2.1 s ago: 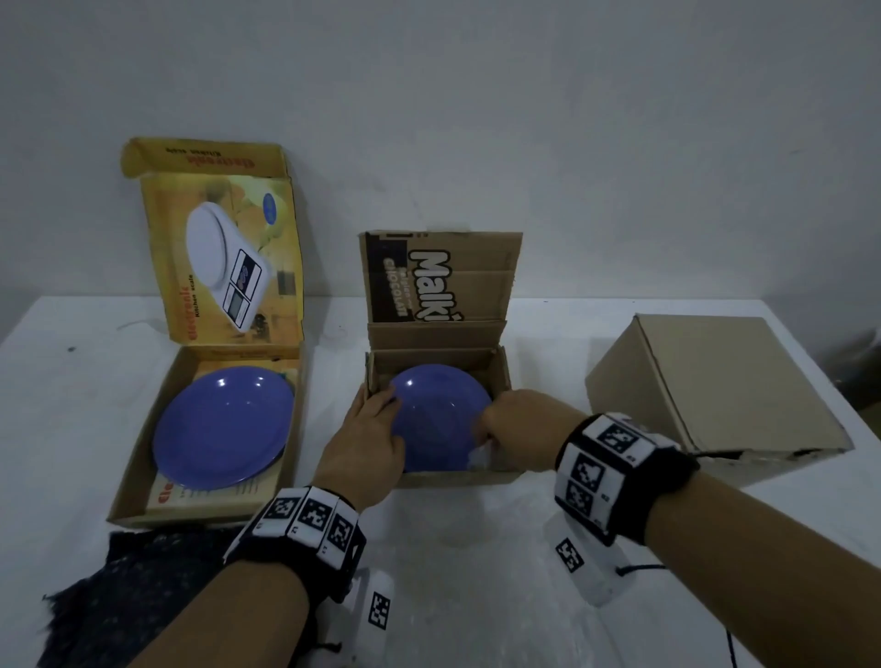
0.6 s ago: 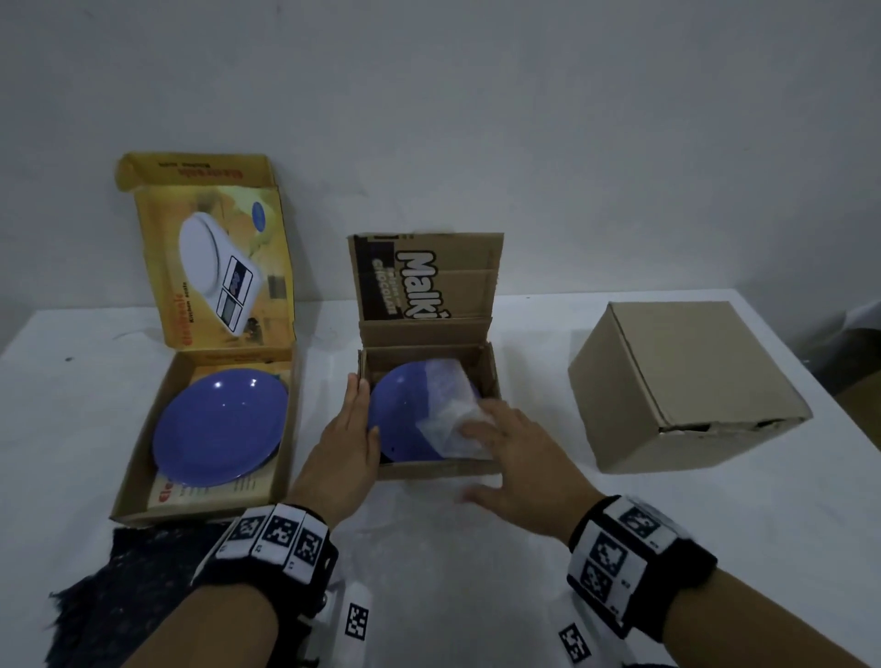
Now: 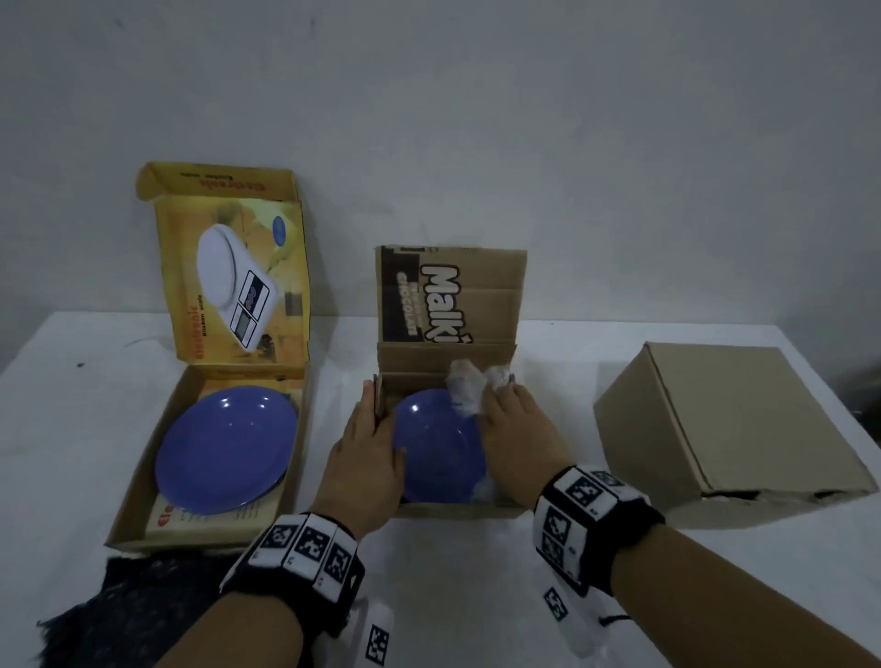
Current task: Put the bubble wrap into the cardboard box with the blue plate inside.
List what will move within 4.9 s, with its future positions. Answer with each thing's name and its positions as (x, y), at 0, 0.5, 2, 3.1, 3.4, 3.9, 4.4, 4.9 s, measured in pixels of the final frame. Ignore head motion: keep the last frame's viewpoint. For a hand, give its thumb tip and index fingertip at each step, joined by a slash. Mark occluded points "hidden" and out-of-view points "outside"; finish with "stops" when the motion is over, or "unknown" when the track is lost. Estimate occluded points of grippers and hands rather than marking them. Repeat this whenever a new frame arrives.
clear bubble wrap piece: (472, 384) (470, 394) (480, 407) stops
clear bubble wrap piece: hidden hidden (467, 496) (390, 482) (389, 483) (389, 479) (400, 485) (400, 485)
clear bubble wrap piece: hidden hidden hidden hidden hidden hidden (418, 607) (462, 469)
left hand: (403, 443)/(398, 392) (406, 446)/(402, 392) (382, 461)/(373, 408) (370, 427)/(373, 400) (368, 427)/(375, 400) (367, 428)/(374, 398) (380, 436)/(380, 415) (378, 437)/(385, 418)
right hand: (479, 433)/(475, 401) (485, 407)/(470, 381) (465, 537)/(465, 455) (386, 482)/(399, 443) (390, 492)/(392, 474) (398, 491)/(396, 472) (441, 654)/(430, 625) (498, 453)/(482, 437)

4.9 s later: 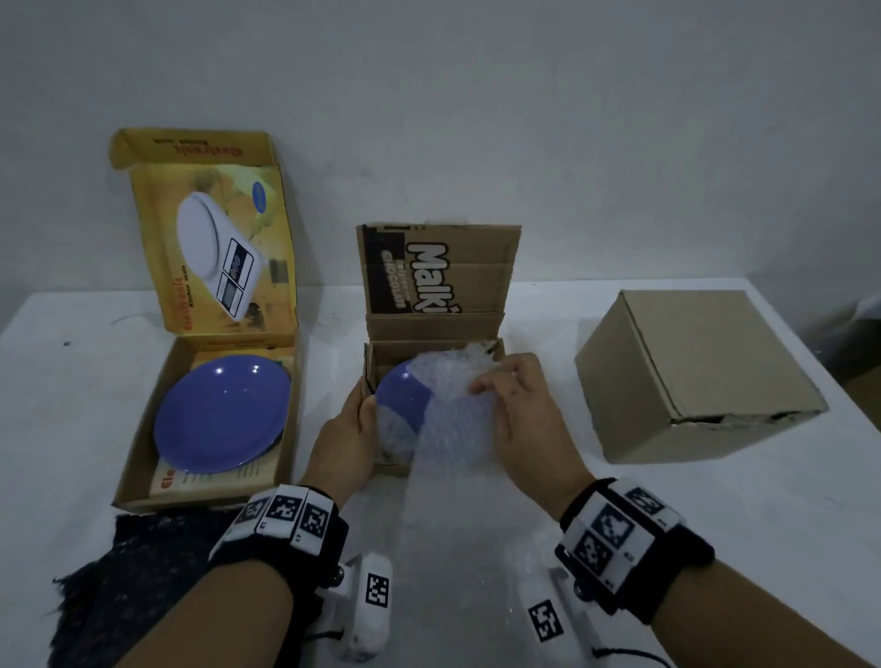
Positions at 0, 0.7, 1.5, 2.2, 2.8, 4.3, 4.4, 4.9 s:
clear bubble wrap piece: (467, 359) (467, 359) (467, 359) (467, 359) (467, 359) (447, 358) (447, 357) (469, 367)
clear bubble wrap piece: (452, 413) (439, 388) (383, 357) (385, 374) (390, 354) (407, 377) stops
left hand: (370, 393)/(376, 377) (371, 394)/(371, 367) (376, 375)/(366, 350) (368, 386)/(366, 359) (368, 386)/(365, 353) (367, 387)/(365, 356) (367, 385)/(365, 355) (375, 406)/(371, 379)
right hand: (485, 394)/(469, 384) (493, 356)/(478, 336) (381, 377)/(372, 330) (390, 369)/(375, 349) (392, 400)/(380, 362) (446, 434)/(436, 355) (446, 437)/(437, 353) (448, 486)/(439, 471)

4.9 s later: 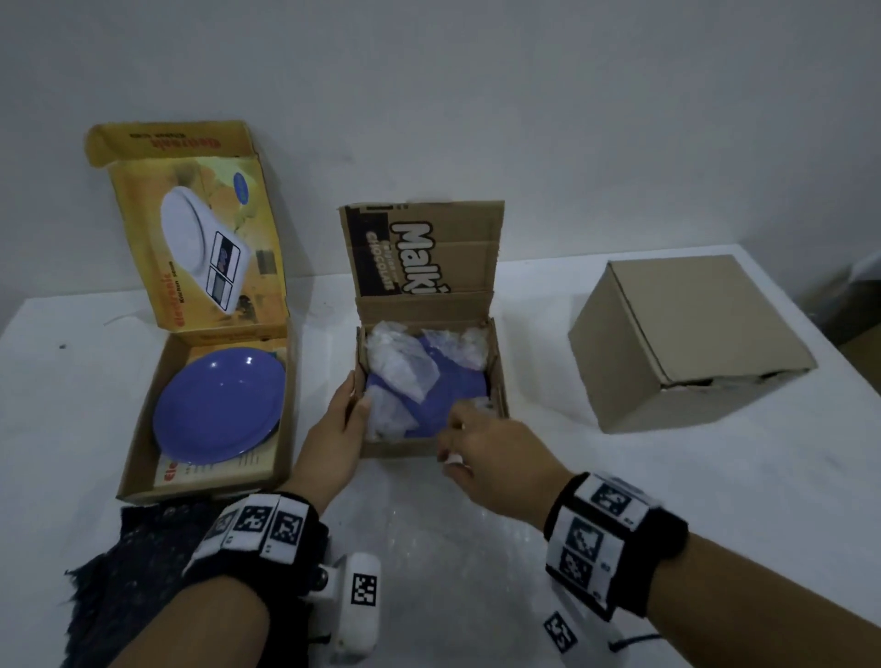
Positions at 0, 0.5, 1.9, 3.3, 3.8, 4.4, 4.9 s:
clear bubble wrap sheet: (447, 551) (442, 560) (417, 358) (401, 367) (401, 362) (418, 365) (414, 365)
left hand: (369, 391)/(365, 365) (370, 403)/(372, 388) (375, 385)/(368, 333) (386, 399)/(356, 332) (380, 389)/(361, 328) (422, 418)/(393, 350) (400, 421)/(389, 345)
right hand: (444, 463)/(435, 450) (463, 547)/(481, 524) (400, 428)/(378, 352) (411, 344)/(385, 304) (396, 382)/(383, 341) (465, 409)/(434, 337) (441, 391)/(423, 321)

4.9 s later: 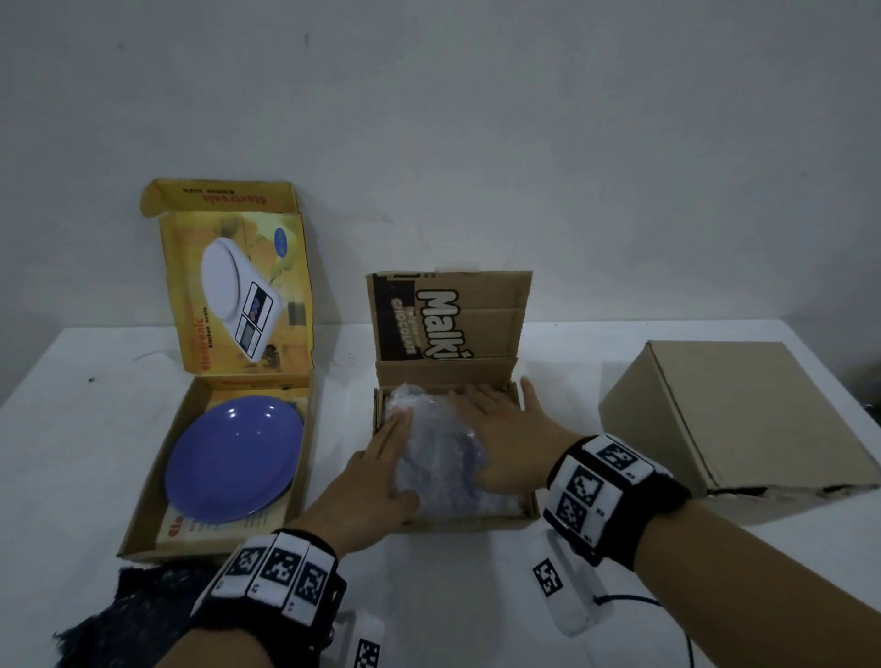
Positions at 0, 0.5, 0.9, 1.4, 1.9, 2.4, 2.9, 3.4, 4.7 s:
clear bubble wrap sheet: (440, 455) (435, 445) (441, 450) (453, 474) (453, 474) hidden hidden hidden hidden
left hand: (417, 495)/(412, 409) (403, 442)/(404, 386) (407, 448)/(400, 398) (385, 436)/(379, 381) (358, 399)/(404, 393) (420, 479)/(420, 435) (426, 480)/(419, 437) (437, 486)/(418, 437) (424, 491)/(415, 443)
right hand: (463, 466)/(449, 387) (418, 494)/(419, 407) (463, 494)/(460, 404) (504, 370)/(525, 340) (516, 447)/(505, 414) (531, 517)/(496, 481) (476, 540)/(459, 514) (479, 561)/(457, 562) (439, 552)/(443, 445)

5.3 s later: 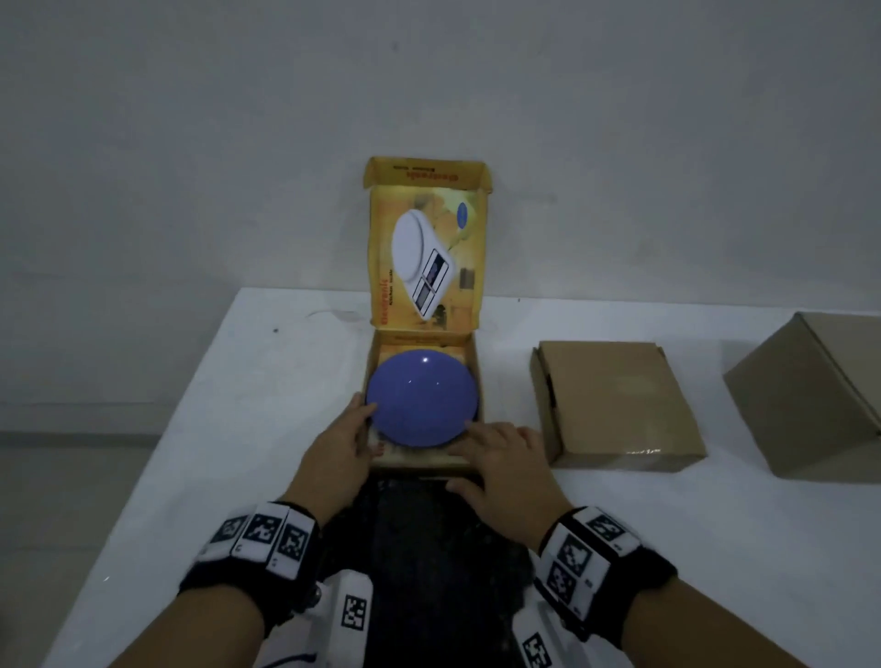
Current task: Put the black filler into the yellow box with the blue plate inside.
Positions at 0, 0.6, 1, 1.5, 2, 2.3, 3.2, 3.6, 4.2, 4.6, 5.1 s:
black filler piece: (434, 551) (458, 458) (450, 440) (481, 410) (452, 428) (453, 452) (460, 453) stops
black filler piece: hidden hidden hidden hidden hidden hidden (490, 497) (480, 378) (408, 445) (401, 454) (416, 452)
left hand: (369, 445)/(376, 408) (369, 445)/(372, 402) (375, 438)/(374, 397) (375, 444)/(375, 400) (380, 422)/(386, 397) (377, 422)/(385, 398) (378, 421)/(386, 397) (379, 417)/(370, 374) stops
right hand: (445, 483)/(448, 455) (480, 461)/(465, 441) (454, 428)/(446, 441) (502, 393)/(464, 381) (466, 461)/(471, 452) (470, 458)/(458, 446) (498, 493)/(500, 473) (480, 399)/(471, 360) (421, 459)/(428, 455) (434, 458)/(415, 456) (463, 475)/(441, 484)

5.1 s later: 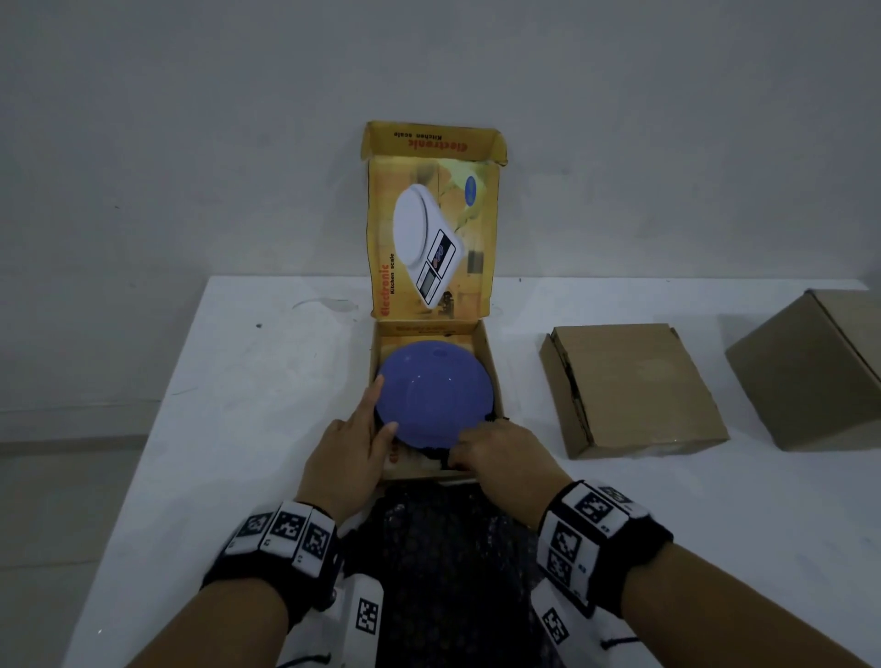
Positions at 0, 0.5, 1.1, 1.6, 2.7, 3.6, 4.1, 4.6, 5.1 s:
black filler piece: (438, 455) (448, 453) (430, 454) (446, 458) (446, 458) (446, 458) (446, 458) (484, 459) (475, 464)
black filler piece: (447, 565) (447, 565) (447, 565) (484, 498) (411, 468) (419, 456) (435, 468) hidden hidden
left hand: (391, 421)/(377, 373) (393, 420)/(379, 373) (399, 424)/(380, 371) (378, 415)/(381, 375) (408, 451)/(384, 371) (401, 447)/(415, 446) (426, 440)/(440, 440) (470, 441)/(497, 408) (458, 439)/(479, 412)
right hand: (492, 476)/(467, 487) (505, 470)/(501, 472) (441, 475)/(453, 455) (478, 446)/(455, 433) (482, 425)/(493, 380) (493, 435)/(501, 399) (495, 438)/(497, 401) (492, 439)/(503, 415) (484, 446)/(499, 424)

